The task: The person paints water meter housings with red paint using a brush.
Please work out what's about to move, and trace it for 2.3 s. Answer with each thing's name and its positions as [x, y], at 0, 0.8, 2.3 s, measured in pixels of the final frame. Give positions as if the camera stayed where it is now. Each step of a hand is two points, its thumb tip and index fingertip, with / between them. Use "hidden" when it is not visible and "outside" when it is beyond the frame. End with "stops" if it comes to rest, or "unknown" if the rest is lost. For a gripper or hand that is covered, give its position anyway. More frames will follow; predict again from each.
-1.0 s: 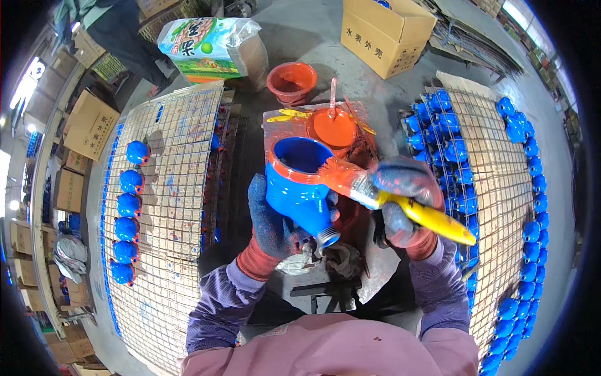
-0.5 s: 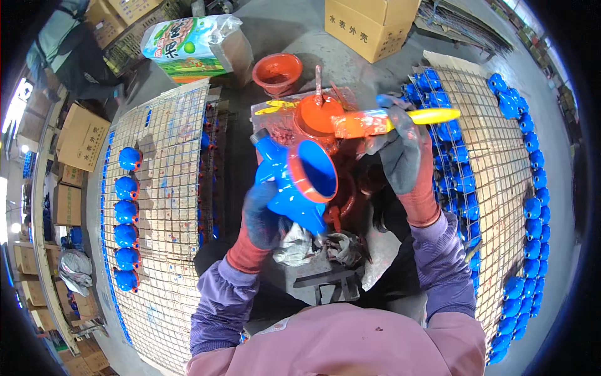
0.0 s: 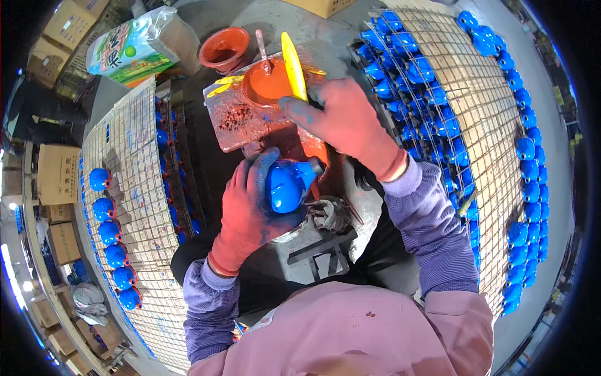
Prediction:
blue water meter housing with red rim: [289, 185] [269, 176] [262, 166]
yellow-handled paintbrush: [302, 102] [329, 106] [335, 77]
left hand: [295, 206]/[275, 152] [258, 179]/[261, 146] [281, 188]/[247, 146]
right hand: [283, 110]/[301, 102] [312, 111]/[307, 85] [320, 71]/[320, 82]

